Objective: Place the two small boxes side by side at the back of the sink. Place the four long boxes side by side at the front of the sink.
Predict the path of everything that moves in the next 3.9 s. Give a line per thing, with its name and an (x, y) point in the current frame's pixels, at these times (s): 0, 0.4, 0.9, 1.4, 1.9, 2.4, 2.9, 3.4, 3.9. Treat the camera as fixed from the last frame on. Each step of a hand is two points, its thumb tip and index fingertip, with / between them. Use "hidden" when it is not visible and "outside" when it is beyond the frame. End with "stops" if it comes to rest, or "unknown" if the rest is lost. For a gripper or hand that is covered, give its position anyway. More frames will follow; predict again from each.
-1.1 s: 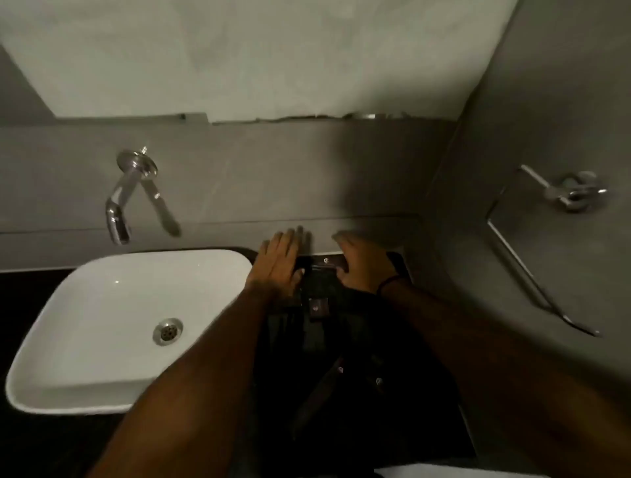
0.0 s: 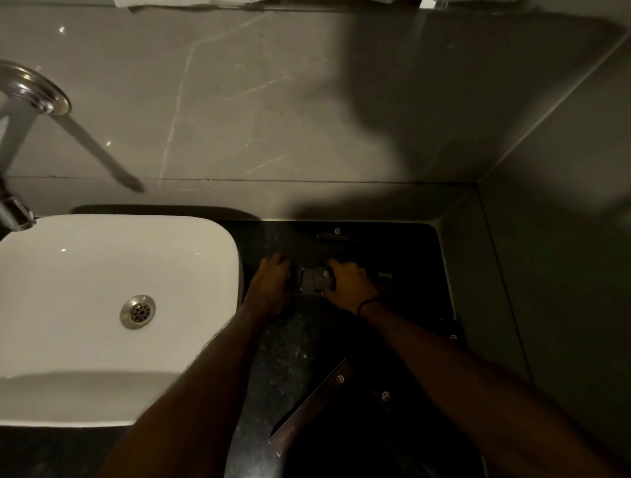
long brown box: (311, 407) (311, 407) (311, 407) (311, 407) (311, 407) (305, 414) (277, 437) stops
long dark box: (456, 347) (456, 347) (456, 347) (456, 347) (450, 354) (443, 362) (322, 421) stops
long dark brown box: (349, 235) (349, 235) (349, 235) (349, 235) (349, 235) (349, 235) (349, 235) (349, 235) (368, 235)
long dark box: (399, 424) (399, 424) (399, 424) (399, 424) (399, 424) (399, 424) (399, 424) (413, 398) (413, 373)
tiny dark bottle: hidden hidden (384, 363) (408, 285) (417, 293) (394, 281) (394, 281) hidden hidden
left hand: (292, 289)/(293, 268) (309, 292)/(301, 249) (386, 293)/(391, 268) (375, 282)/(377, 262) (368, 291)/(362, 264) (327, 394)/(321, 345) (299, 400)/(275, 358) (339, 287)/(341, 255) (345, 246)/(351, 228)
right hand: (324, 294)/(327, 266) (360, 305)/(358, 288) (385, 379)/(378, 351) (401, 292)/(409, 282) (408, 300)/(422, 279) (430, 360)/(434, 332) (307, 400)/(325, 364) (392, 392)/(404, 366) (392, 365)/(403, 340)

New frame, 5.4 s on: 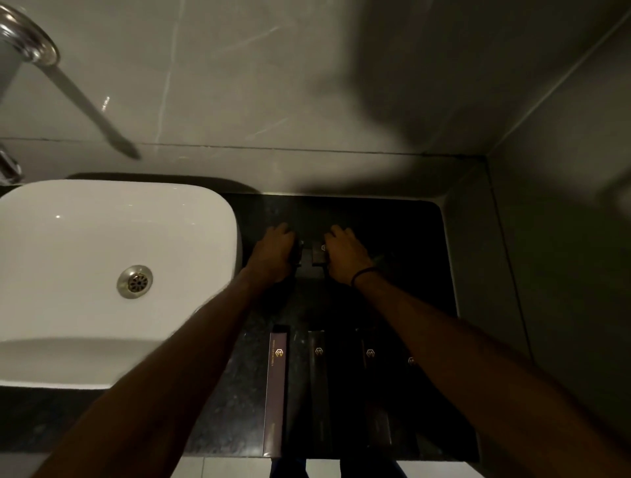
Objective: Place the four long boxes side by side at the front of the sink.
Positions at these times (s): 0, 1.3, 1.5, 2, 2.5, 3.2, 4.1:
long brown box: (276, 391) (276, 391) (276, 391) (274, 394) (284, 383) (285, 374) (285, 374)
long dark box: (319, 389) (319, 389) (319, 389) (313, 391) (317, 386) (322, 372) (322, 372)
long dark brown box: (375, 389) (375, 389) (375, 389) (375, 389) (375, 389) (370, 390) (367, 373)
long dark box: (422, 392) (422, 392) (422, 392) (422, 392) (422, 392) (415, 393) (408, 376)
tiny dark bottle: hidden (398, 256) (401, 273) (396, 258) stops
left hand: (291, 263)/(290, 248) (372, 256)/(371, 242) (359, 275)/(360, 256) (284, 381)/(269, 360) (291, 368)/(283, 349) (378, 387)/(374, 357) (387, 384)/(360, 354)
right hand: (331, 266)/(328, 246) (394, 266)/(398, 252) (391, 287)/(405, 273) (301, 399)/(318, 367) (306, 385)/(326, 358) (399, 401)/(419, 376) (395, 393)/(416, 370)

